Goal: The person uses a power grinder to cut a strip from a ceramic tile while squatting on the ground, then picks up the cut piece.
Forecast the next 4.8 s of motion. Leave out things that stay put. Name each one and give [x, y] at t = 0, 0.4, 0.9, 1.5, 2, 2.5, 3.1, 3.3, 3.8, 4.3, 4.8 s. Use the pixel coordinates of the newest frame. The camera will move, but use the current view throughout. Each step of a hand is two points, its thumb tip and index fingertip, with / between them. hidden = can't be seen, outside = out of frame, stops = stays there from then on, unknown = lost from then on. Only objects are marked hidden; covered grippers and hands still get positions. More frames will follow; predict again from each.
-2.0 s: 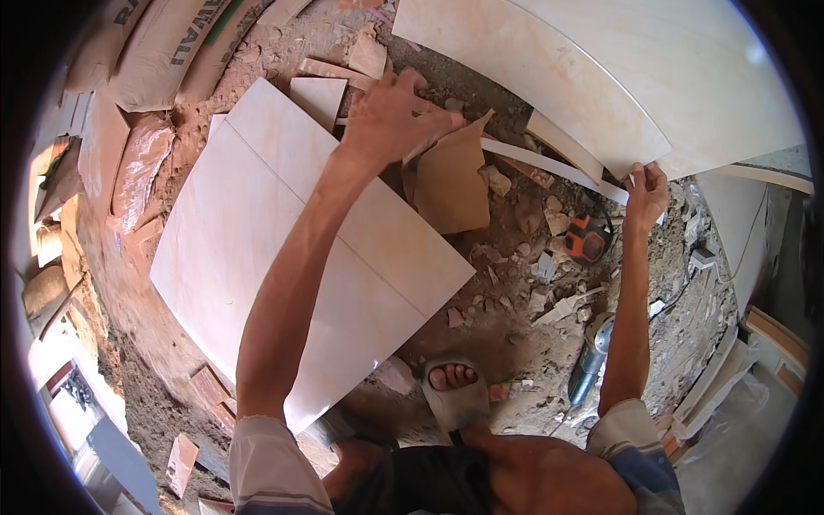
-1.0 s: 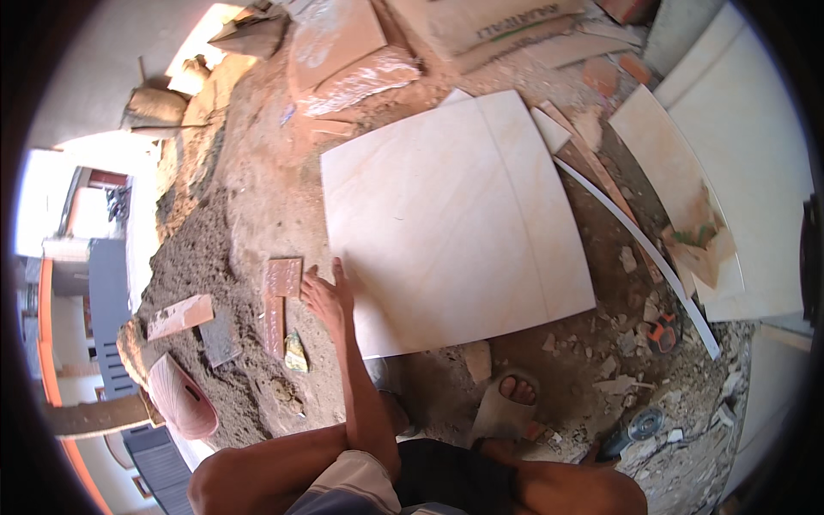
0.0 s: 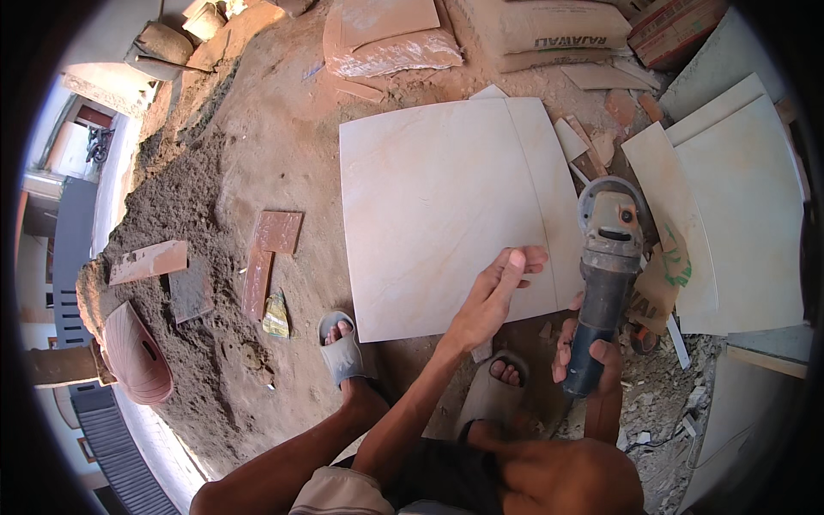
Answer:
blue angle grinder: [605, 283] [583, 245] [530, 222] [496, 158] [495, 114] [491, 112] [488, 106] stops
left hand: [518, 251]/[538, 252] [533, 248]/[566, 261] [457, 224]/[502, 239] [347, 256]/[349, 286] [340, 258]/[338, 293] [348, 254]/[339, 288] [341, 262]/[337, 293] stops
right hand: [598, 344]/[572, 303] [591, 317]/[539, 294] [528, 305]/[501, 281] [477, 220]/[492, 204] [480, 157]/[495, 149] [477, 153]/[490, 150] [474, 145]/[490, 143] [474, 142]/[490, 143] [471, 139]/[484, 140] stops

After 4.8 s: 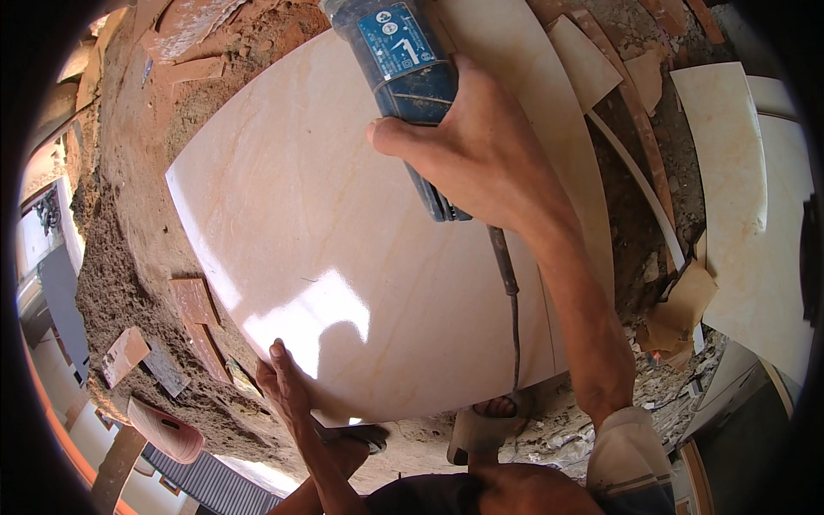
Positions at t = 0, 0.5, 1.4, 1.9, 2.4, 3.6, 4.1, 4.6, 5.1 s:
blue angle grinder: [397, 45] [392, 41] [402, 49] [398, 35] [405, 51] [412, 55] [423, 75] [432, 94] [420, 97]
right hand: [382, 134]/[419, 111] [384, 132]/[418, 118] [392, 143]/[432, 148] [398, 130]/[438, 149] [408, 151]/[449, 172] [411, 158]/[455, 180] [423, 176]/[469, 199] [436, 193]/[493, 221] [432, 199]/[469, 222]

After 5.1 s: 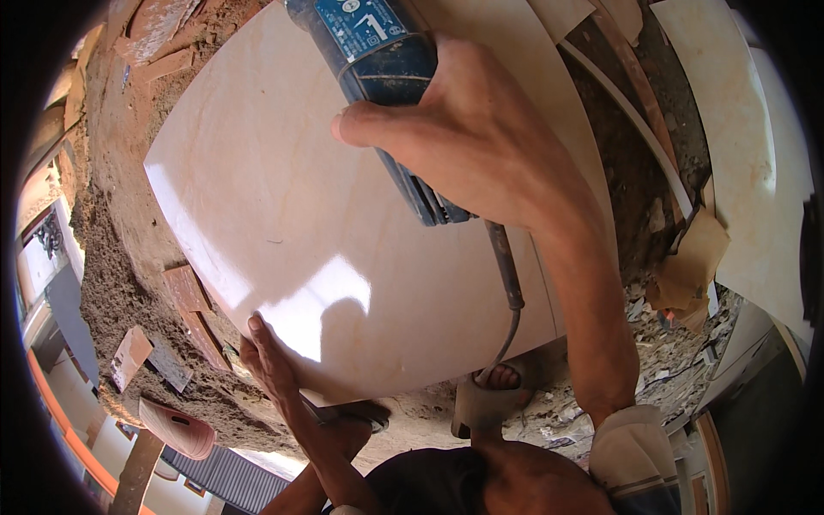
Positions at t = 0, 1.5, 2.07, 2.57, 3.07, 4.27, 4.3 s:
blue angle grinder: [362, 28] [403, 82] [419, 107] [434, 133] [446, 155] [473, 224] [473, 226]
left hand: [250, 315]/[270, 336] [249, 310]/[258, 318] [247, 309]/[268, 328] [247, 308]/[251, 305] [247, 305]/[265, 329] [249, 303]/[266, 316] [249, 302]/[266, 315]
right hand: [388, 131]/[433, 153] [437, 208]/[451, 211] [441, 231]/[475, 227] [451, 253]/[478, 228] [439, 274]/[469, 225] [465, 324]/[492, 267] [465, 326]/[492, 268]

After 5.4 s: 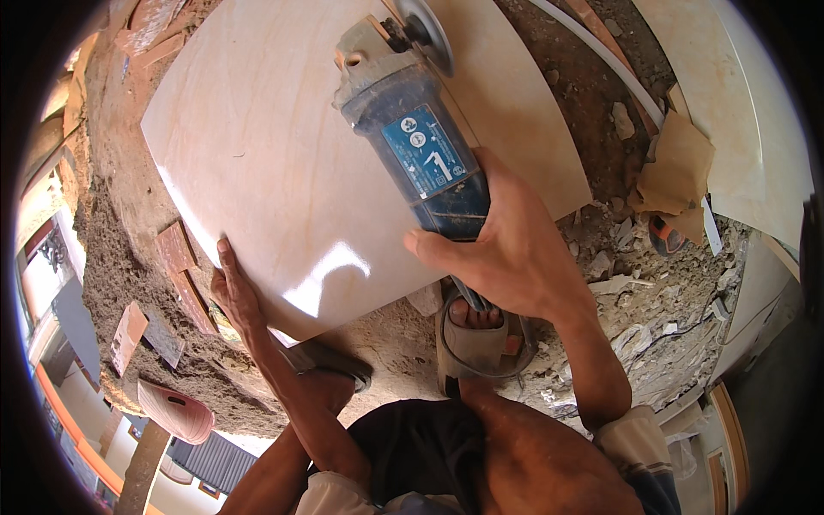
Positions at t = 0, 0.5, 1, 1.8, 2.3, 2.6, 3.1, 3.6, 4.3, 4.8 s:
blue angle grinder: [420, 144] [432, 163] [445, 187] [463, 218] [471, 234] [475, 242] [483, 255] [491, 271] [497, 283] [500, 292]
left hand: [221, 239]/[242, 269] [221, 238]/[243, 259] [221, 238]/[246, 256] [222, 237]/[234, 247] [222, 236]/[244, 249] [222, 235]/[247, 257] [221, 233]/[244, 261] [222, 232]/[240, 266] stops
right hand: [419, 241]/[451, 190] [428, 256]/[460, 201] [442, 275]/[469, 223] [458, 302]/[485, 245] [466, 312]/[489, 257] [468, 321]/[494, 260] [476, 333]/[498, 269] [484, 344]/[504, 287] [489, 355]/[509, 293] [496, 362]/[513, 302]

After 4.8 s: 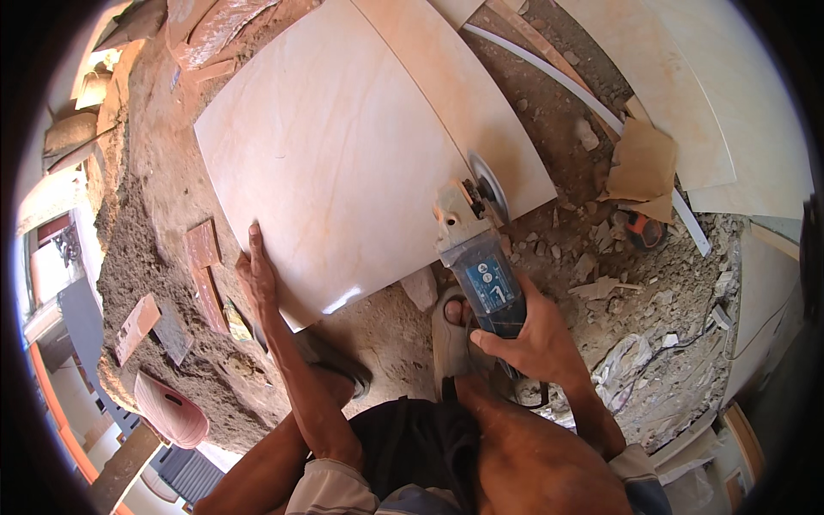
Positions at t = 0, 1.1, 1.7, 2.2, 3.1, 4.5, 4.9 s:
blue angle grinder: [483, 273] [495, 291] [502, 303] [513, 303] [317, 35] [328, 37] [329, 35]
left hand: [251, 226]/[260, 260] [255, 223]/[264, 259] [258, 222]/[269, 257] [256, 224]/[265, 257] [260, 255]/[274, 279] [258, 251]/[271, 286] [259, 258]/[270, 286]
right hand: [480, 335]/[496, 285] [490, 353]/[508, 302] [496, 360]/[517, 312] [505, 370]/[524, 317] [323, 77]/[349, 61] [327, 83]/[356, 70] [327, 81]/[355, 70]

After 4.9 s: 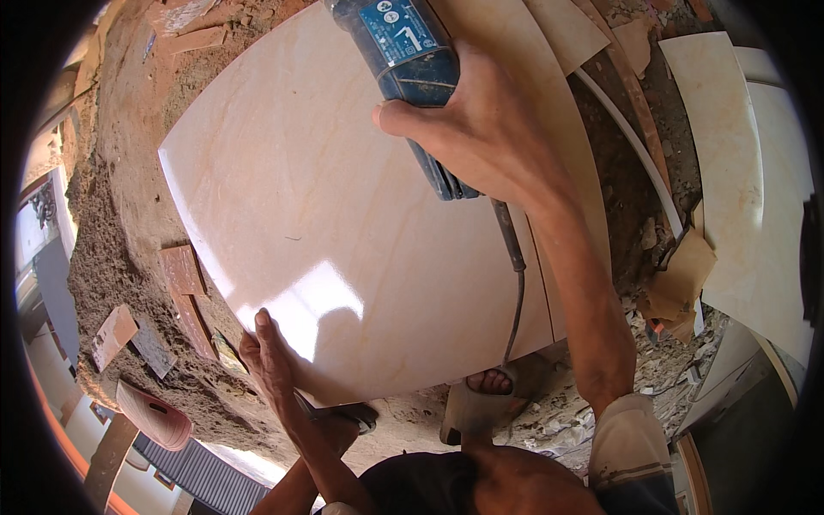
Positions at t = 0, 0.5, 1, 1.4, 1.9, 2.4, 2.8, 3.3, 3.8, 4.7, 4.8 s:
blue angle grinder: [397, 35] [395, 36] [394, 28] [387, 12] [384, 9] [388, 17] [392, 18] [396, 24] [401, 27] [410, 46] [409, 44]
right hand: [385, 124]/[425, 103] [385, 122]/[426, 105] [387, 117]/[422, 114] [380, 96]/[410, 93] [375, 57]/[420, 72] [374, 70]/[427, 89] [371, 69]/[419, 94] [381, 86]/[439, 96] [385, 94]/[440, 104] [404, 121]/[445, 126] [406, 126]/[446, 131]

